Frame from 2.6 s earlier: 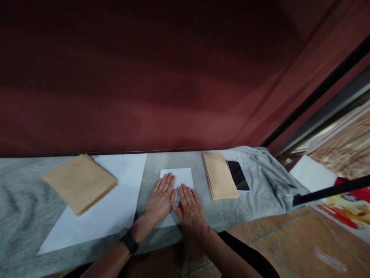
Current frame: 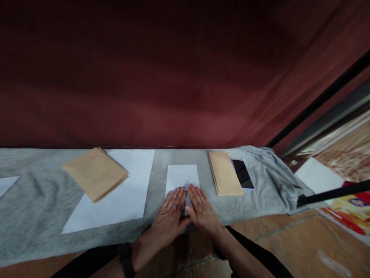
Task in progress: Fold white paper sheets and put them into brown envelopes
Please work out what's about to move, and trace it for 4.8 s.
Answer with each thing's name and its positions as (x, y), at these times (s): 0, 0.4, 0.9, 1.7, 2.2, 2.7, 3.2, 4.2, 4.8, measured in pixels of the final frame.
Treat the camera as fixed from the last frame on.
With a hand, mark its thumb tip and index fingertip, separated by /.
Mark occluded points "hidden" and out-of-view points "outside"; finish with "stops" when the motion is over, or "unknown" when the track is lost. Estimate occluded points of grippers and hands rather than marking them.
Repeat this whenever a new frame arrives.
folded white paper sheet: (183, 189) (183, 189) (183, 189) (183, 189) (183, 189) (184, 189) (183, 183) (183, 191) (183, 181)
left hand: (190, 218)/(187, 194) (179, 201)/(179, 184) (180, 180)/(181, 169) (179, 200)/(182, 184) (176, 217)/(174, 197) (165, 213)/(175, 202) (168, 195)/(172, 190) (161, 207)/(174, 201) (170, 184)/(168, 192)
right hand: (188, 207)/(188, 189) (187, 202)/(188, 186) (186, 182)/(190, 171) (186, 207)/(188, 189) (200, 210)/(197, 194) (207, 203)/(197, 193) (202, 193)/(193, 189) (203, 203)/(192, 199) (198, 184)/(197, 187)

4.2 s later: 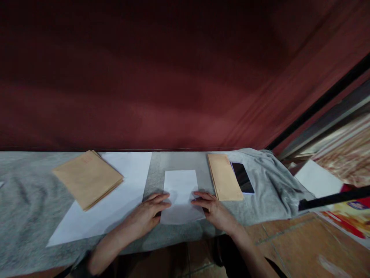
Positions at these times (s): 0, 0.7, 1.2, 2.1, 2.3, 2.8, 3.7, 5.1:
folded white paper sheet: (182, 196) (181, 185) stops
left hand: (158, 214)/(172, 208) (167, 189)/(166, 197) (170, 183)/(165, 191) (167, 185)/(165, 189) (168, 183)/(165, 189) (166, 185)/(165, 191) (166, 184)/(164, 184) (183, 195)/(178, 179)
right hand: (202, 209)/(191, 204) (197, 189)/(196, 191) (196, 183)/(196, 185) (196, 181)/(197, 182) (196, 181)/(197, 183) (196, 182)/(197, 183) (184, 187)/(184, 178) (189, 187)/(190, 175)

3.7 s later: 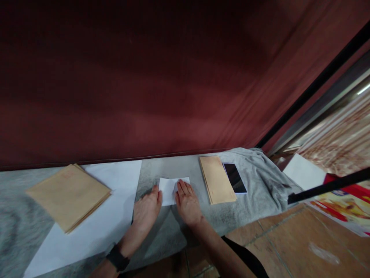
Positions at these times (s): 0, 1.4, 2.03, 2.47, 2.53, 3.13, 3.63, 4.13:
left hand: (158, 193)/(156, 193) (176, 203)/(171, 187) (173, 203)/(166, 187) (164, 206)/(173, 193) (163, 206)/(172, 194) (163, 193)/(166, 195) (166, 192)/(165, 191) (163, 188)/(162, 186)
right hand: (177, 195)/(177, 184) (182, 194)/(183, 181) (187, 193)/(189, 180) (176, 206)/(176, 191) (177, 207)/(178, 190) (189, 188)/(186, 187) (189, 183)/(189, 181) unknown

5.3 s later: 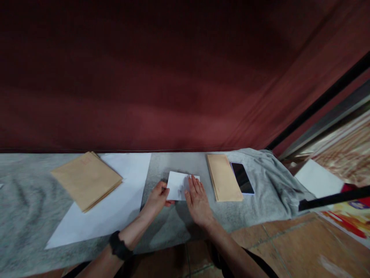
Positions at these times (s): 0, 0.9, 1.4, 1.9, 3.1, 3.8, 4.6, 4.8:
left hand: (170, 190)/(169, 190) (169, 194)/(169, 183) (171, 193)/(172, 182) (168, 192)/(170, 185) (177, 201)/(173, 186) (176, 197)/(175, 183) (179, 198)/(181, 184) (179, 196)/(184, 181)
right hand: (187, 192)/(189, 179) (183, 196)/(183, 182) (184, 196)/(184, 182) (180, 202)/(180, 187) (192, 200)/(197, 185) (190, 194)/(193, 182) (187, 182)/(184, 174) (178, 189)/(177, 177)

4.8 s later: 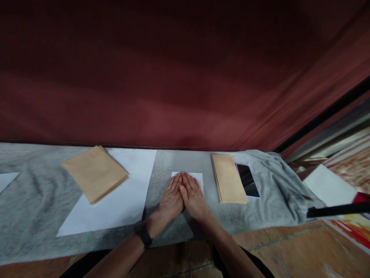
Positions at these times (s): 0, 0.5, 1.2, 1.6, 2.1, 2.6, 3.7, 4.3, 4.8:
left hand: (182, 194)/(188, 180) (180, 189)/(177, 176) (178, 189)/(172, 175) (176, 188)/(171, 175) (186, 198)/(193, 189) (186, 190)/(192, 188) (171, 196)/(176, 192) (190, 200)/(192, 186) (184, 197)/(189, 182)
right hand: (182, 188)/(182, 175) (189, 188)/(194, 176) (196, 190)/(202, 177) (192, 198)/(197, 183) (204, 186)/(199, 181) (209, 181)/(208, 175) (201, 187)/(202, 177) (201, 187)/(202, 176) (188, 198)/(188, 183)

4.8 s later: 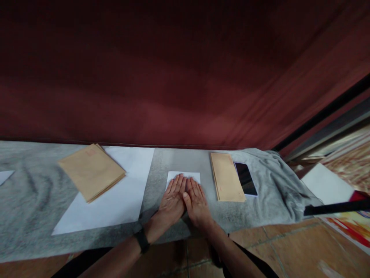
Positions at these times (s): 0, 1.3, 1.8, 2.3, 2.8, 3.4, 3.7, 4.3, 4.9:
left hand: (182, 195)/(186, 179) (193, 189)/(191, 175) (178, 178)/(181, 172) (175, 181)/(179, 173) (181, 191)/(185, 178) (181, 189)/(178, 175) (179, 188)/(173, 174) (189, 194)/(191, 179) (186, 193)/(181, 177)
right hand: (185, 196)/(186, 181) (196, 190)/(195, 178) (195, 188)/(196, 176) (195, 188)/(195, 176) (185, 190)/(186, 178) (189, 189)/(192, 175) (193, 189)/(197, 175) (191, 201)/(190, 185) (193, 203)/(195, 187)

